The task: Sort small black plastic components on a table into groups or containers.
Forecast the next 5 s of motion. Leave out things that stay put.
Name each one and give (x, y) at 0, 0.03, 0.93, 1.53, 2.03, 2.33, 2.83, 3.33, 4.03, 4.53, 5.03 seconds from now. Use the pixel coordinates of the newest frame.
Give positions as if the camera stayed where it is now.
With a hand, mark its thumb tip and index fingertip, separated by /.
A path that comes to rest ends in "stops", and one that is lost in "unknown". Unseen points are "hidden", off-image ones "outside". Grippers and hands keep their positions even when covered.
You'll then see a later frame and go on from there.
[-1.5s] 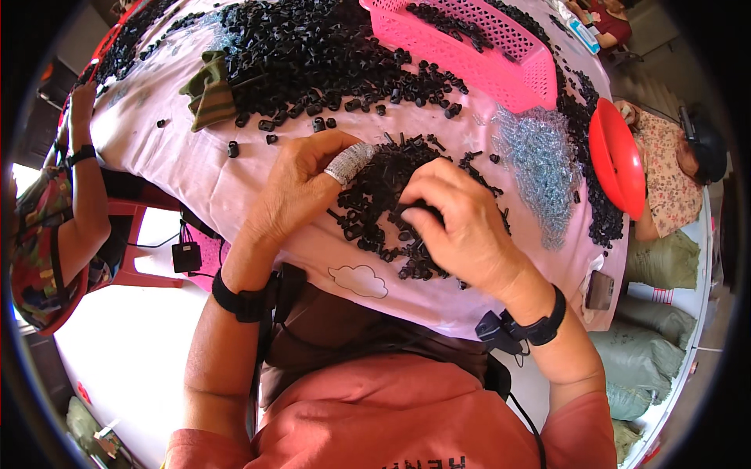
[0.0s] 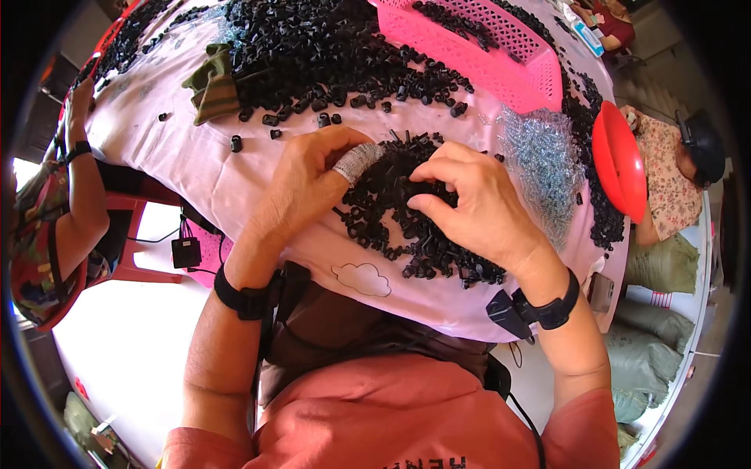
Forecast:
pile of small black plastic pins and caps: (411, 211) (411, 211) (404, 210) (419, 213) (402, 213) (401, 213) (421, 208) (419, 191) (420, 188) (419, 186) (420, 210)
right hand: (425, 183)/(425, 171) (423, 196)/(422, 184) (402, 182)/(398, 169) (409, 166)/(409, 160) (387, 190)/(382, 187) (382, 193)/(381, 181) (442, 111)/(446, 103) (364, 237)/(368, 224) (364, 231)/(370, 224) (365, 233)/(367, 225) (423, 164)/(424, 167)

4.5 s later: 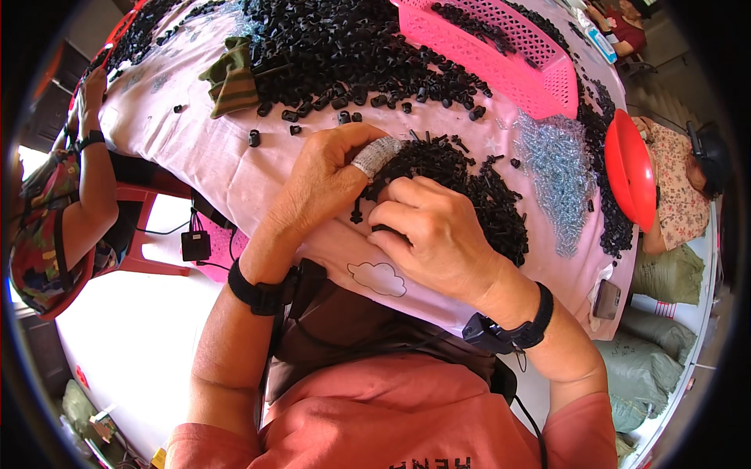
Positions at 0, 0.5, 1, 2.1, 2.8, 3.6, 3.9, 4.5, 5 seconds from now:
pile of small black plastic pins and caps: (437, 188) (438, 212) (424, 212) (427, 202) (429, 200) (438, 187) (441, 188) (442, 194) (424, 196)
right hand: (382, 233)/(385, 225) (443, 167)/(443, 169) (414, 177)/(419, 173) (431, 212)/(418, 208) (414, 220)/(407, 209) (427, 246)/(417, 236) (425, 250)/(420, 243) (408, 256)/(408, 248) (431, 226)/(423, 211)

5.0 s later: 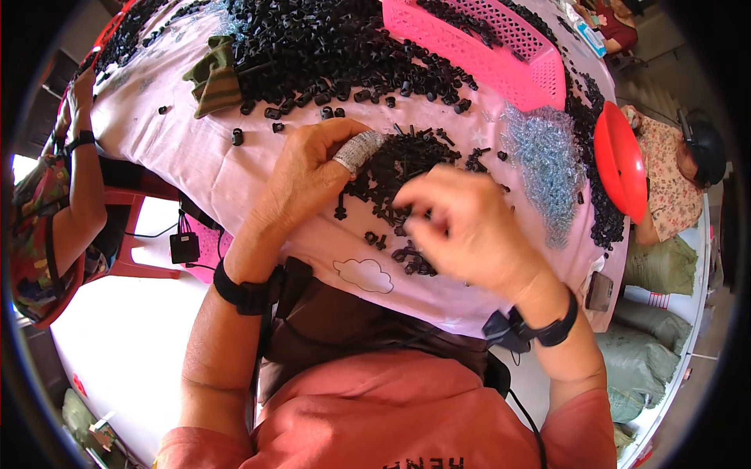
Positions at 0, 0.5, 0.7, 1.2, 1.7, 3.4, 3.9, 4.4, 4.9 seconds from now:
pile of small black plastic pins and caps: (411, 190) (436, 188) (441, 188) (423, 199) (430, 194) (437, 208) (430, 205) (440, 204) (419, 204)
right hand: (418, 220)/(410, 205) (381, 248)/(382, 238) (381, 244)/(382, 238) (436, 205)/(432, 201) (426, 233)/(416, 214) (451, 138)/(465, 123) (434, 189)/(435, 173) (468, 123)/(463, 114) (425, 187)/(429, 178)

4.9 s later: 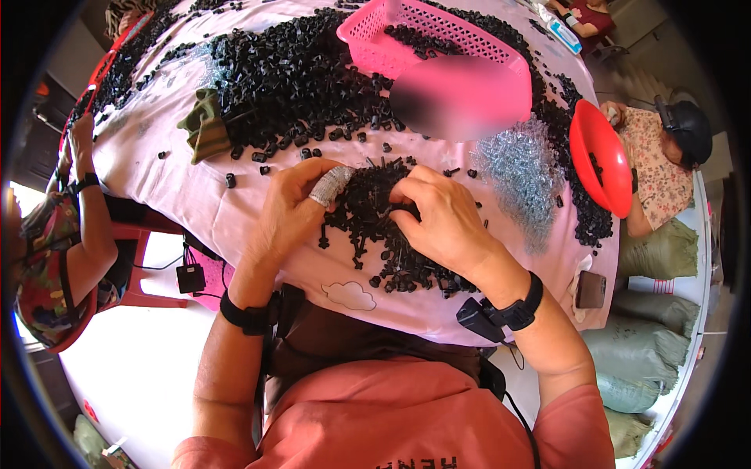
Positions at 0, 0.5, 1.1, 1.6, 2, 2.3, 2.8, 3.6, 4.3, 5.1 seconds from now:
pile of small black plastic pins and caps: (393, 227) (411, 230) (399, 235) (400, 234) (398, 234) (396, 236) (396, 237) (399, 240) (400, 240) (416, 235)
left hand: (345, 177)/(349, 179) (352, 181)/(373, 169) (358, 172)/(372, 168) (364, 172)/(370, 166) (359, 174)/(371, 169) (365, 173)/(371, 167) (358, 177)/(374, 171) (365, 173)/(370, 169) (360, 173)/(374, 171) (359, 172)/(369, 161)
right hand: (398, 212)/(401, 203) (416, 182)/(415, 181) (395, 210)/(390, 204) (393, 213)/(389, 203) (393, 217)/(389, 209) (391, 218)/(385, 205) (399, 219)/(394, 209) (405, 215)/(403, 212) (388, 202)/(388, 200) (411, 151)/(403, 150)

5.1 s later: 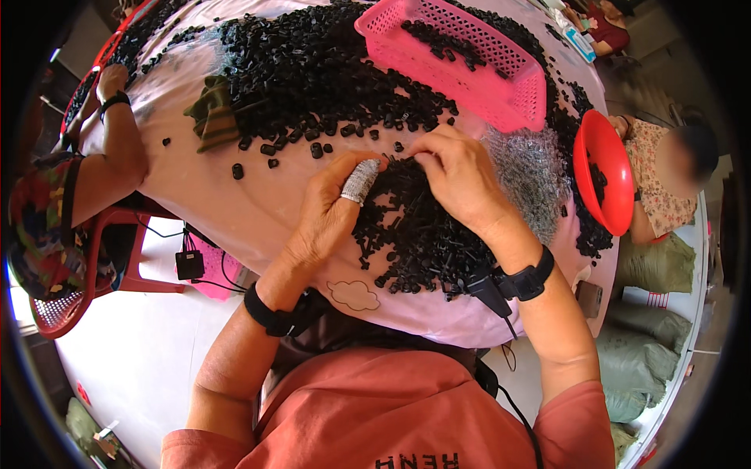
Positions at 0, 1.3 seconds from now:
left hand: (371, 171)/(381, 160) (408, 178)/(424, 167)
right hand: (424, 152)/(416, 151) (474, 181)/(456, 168)

